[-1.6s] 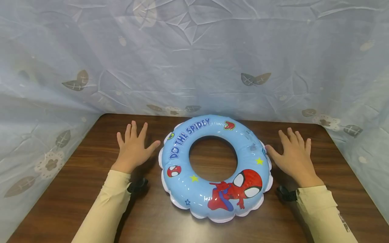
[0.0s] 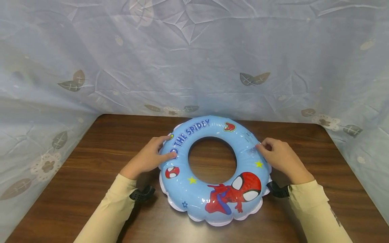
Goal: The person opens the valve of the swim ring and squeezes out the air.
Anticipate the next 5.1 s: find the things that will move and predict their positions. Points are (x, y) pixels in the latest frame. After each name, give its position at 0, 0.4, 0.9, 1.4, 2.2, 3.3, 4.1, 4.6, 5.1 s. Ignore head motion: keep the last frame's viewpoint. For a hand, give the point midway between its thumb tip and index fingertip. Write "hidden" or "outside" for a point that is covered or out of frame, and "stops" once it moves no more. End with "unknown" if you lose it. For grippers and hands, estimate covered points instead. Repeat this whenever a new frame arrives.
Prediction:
blue Spider-Man swim ring: (214, 169) (214, 169) (216, 165) (216, 157) stops
left hand: (173, 145) (176, 149) (181, 151) (183, 145) (209, 174) (208, 180) stops
right hand: (257, 149) (253, 153) (253, 154) (251, 147) (227, 172) (223, 179) unknown

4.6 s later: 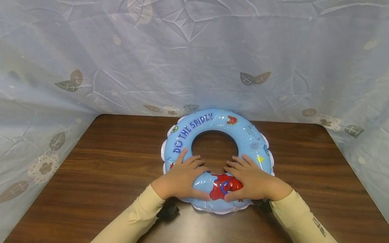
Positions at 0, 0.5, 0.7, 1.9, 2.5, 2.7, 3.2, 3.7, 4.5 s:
left hand: (209, 182) (209, 182) (210, 182) (209, 182) (209, 181) (209, 180) (210, 180) (211, 179) (214, 191)

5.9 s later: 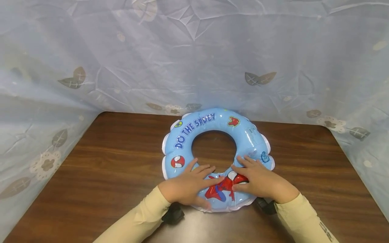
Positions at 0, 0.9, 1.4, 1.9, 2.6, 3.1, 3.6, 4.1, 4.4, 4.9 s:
left hand: (216, 192) (209, 169) (204, 171) (206, 172) (206, 174) stops
right hand: (230, 178) (239, 171) (237, 177) (234, 177) stops

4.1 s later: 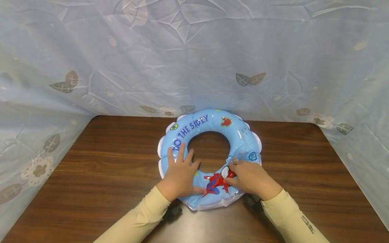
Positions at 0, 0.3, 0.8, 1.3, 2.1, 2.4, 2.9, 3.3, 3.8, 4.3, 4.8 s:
right hand: (225, 173) (225, 173) (226, 175) (226, 174) (228, 171) (225, 176) (226, 178) (226, 178) (227, 176) (227, 183) (226, 183)

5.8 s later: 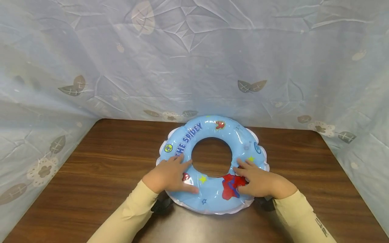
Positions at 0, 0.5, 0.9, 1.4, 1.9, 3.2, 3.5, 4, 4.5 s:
right hand: (234, 179) (230, 183) (228, 185) (227, 184) (227, 185) (232, 183) (232, 180) (230, 186) (229, 186)

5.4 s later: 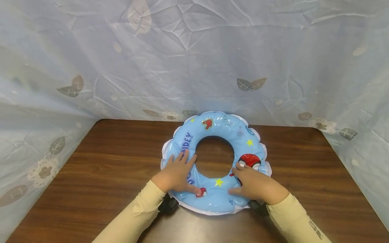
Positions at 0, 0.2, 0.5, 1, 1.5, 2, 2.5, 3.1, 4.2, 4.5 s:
right hand: (229, 181) (230, 182) (238, 171) (233, 181) (232, 182) (232, 182) (234, 178) (235, 174) (233, 179) (233, 179)

